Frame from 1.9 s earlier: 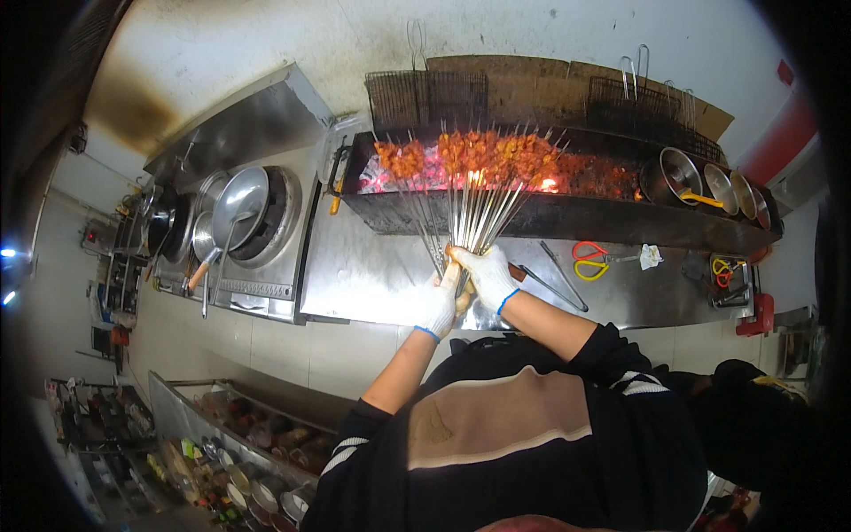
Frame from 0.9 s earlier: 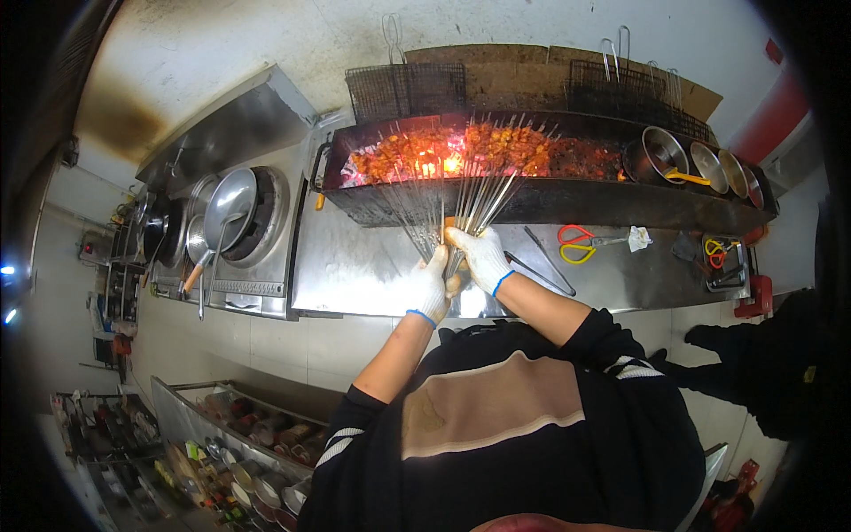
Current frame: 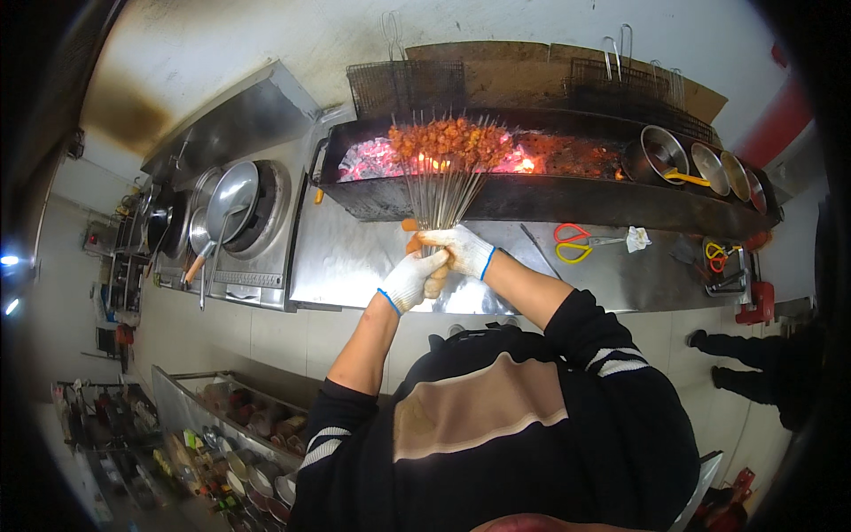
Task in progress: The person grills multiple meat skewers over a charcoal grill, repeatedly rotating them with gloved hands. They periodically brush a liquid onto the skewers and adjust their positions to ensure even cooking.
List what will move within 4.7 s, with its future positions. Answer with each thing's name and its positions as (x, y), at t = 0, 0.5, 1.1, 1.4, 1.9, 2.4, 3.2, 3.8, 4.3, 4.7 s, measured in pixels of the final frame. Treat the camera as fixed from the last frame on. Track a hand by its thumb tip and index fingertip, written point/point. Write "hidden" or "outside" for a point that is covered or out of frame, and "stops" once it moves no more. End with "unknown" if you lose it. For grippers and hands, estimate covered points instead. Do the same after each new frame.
bunch of metal meat skewers: (445, 170) (444, 170) (426, 174) (425, 169) (428, 172) (434, 175) (427, 173) (435, 174) (437, 176) (443, 174)
left hand: (444, 252)/(441, 263) (431, 244)/(424, 231) (436, 237)/(445, 253) (426, 217)/(440, 229) (421, 233)/(441, 246) (436, 237)/(447, 242) (423, 235)/(441, 253) (425, 237)/(443, 249) (438, 238)/(451, 247) (445, 243)/(451, 248)
right hand: (423, 233)/(409, 229) (409, 235)/(412, 235) (434, 308)/(437, 244) (432, 284)/(432, 226) (434, 212)/(429, 213) (451, 213)/(447, 216) (427, 227)/(421, 228) (436, 226)/(431, 222) (445, 225)/(437, 226) (449, 224)/(442, 223)

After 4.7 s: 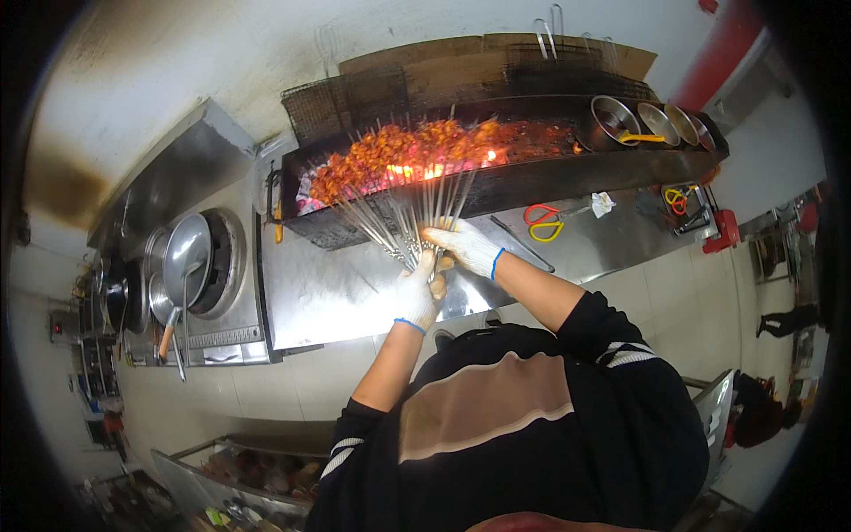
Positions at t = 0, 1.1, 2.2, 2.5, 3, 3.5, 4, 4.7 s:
bunch of metal meat skewers: (410, 184) (391, 181) (488, 168) (488, 173) (486, 170) (471, 175) (466, 175) (380, 167)
left hand: (428, 253)/(435, 257) (397, 255)/(413, 253) (509, 240)/(513, 251) (517, 237)/(511, 249) (507, 238)/(455, 221) (466, 261)/(432, 233) (460, 258)/(435, 243) (445, 253)/(448, 278)
right hand: (427, 233)/(418, 234) (666, 143)/(660, 141) (539, 104)/(529, 99) (455, 69)/(438, 63) (526, 103)/(511, 100) (682, 110)/(676, 108) (667, 143)/(666, 142) (690, 89)/(687, 85)

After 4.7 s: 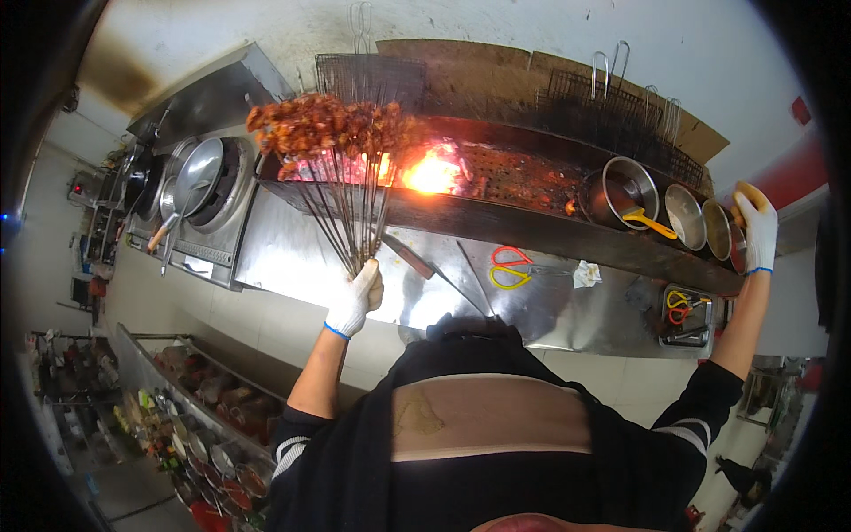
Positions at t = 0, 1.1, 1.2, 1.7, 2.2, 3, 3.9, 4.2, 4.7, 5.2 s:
bunch of metal meat skewers: (342, 160) (345, 178) (349, 178) (355, 180) (357, 170) (364, 168) (366, 164) (366, 157) (368, 175) (346, 168)
left hand: (373, 260)/(366, 284) (358, 240)/(369, 246) (359, 241)/(370, 248) (352, 241)/(369, 259) (342, 242)/(344, 257) (354, 247)/(328, 225) (373, 242)/(355, 224) (372, 244)/(380, 230) (373, 267)/(378, 261) (353, 257)/(365, 251)
right hand: (740, 193)/(739, 186) (373, 88)/(377, 86) (371, 92)/(370, 86) (432, 141)/(448, 107) (720, 236)/(726, 234) (713, 227)/(714, 223) (366, 50)/(358, 46) (418, 98)/(418, 75) (363, 223)/(354, 229) (341, 229)/(359, 218)

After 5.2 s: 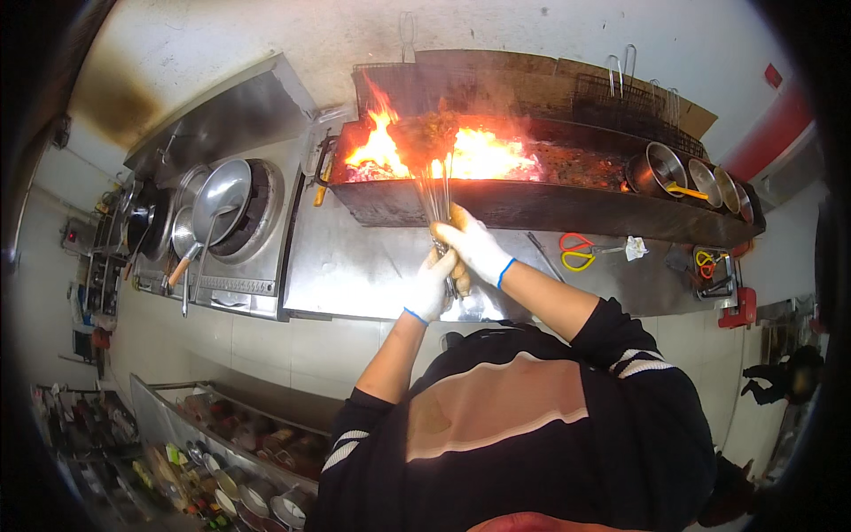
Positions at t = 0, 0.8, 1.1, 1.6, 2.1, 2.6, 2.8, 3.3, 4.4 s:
bunch of metal meat skewers: (433, 166) (434, 178) (441, 172) (467, 175) (445, 156) (438, 170) stops
left hand: (454, 254)/(461, 249) (433, 246)/(445, 259) (464, 241)/(473, 247) (444, 259)/(428, 247) (457, 240)/(469, 244) (455, 240)/(473, 248) (433, 239)/(454, 256) (424, 234)/(443, 244) (444, 247)/(455, 256)
right hand: (437, 227)/(444, 218) (443, 228)/(433, 239) (490, 238)/(465, 238) (424, 240)/(418, 237) (486, 235)/(478, 233) (486, 228)/(464, 238) (441, 220)/(430, 233) (438, 218)/(432, 221) (453, 221)/(445, 223)

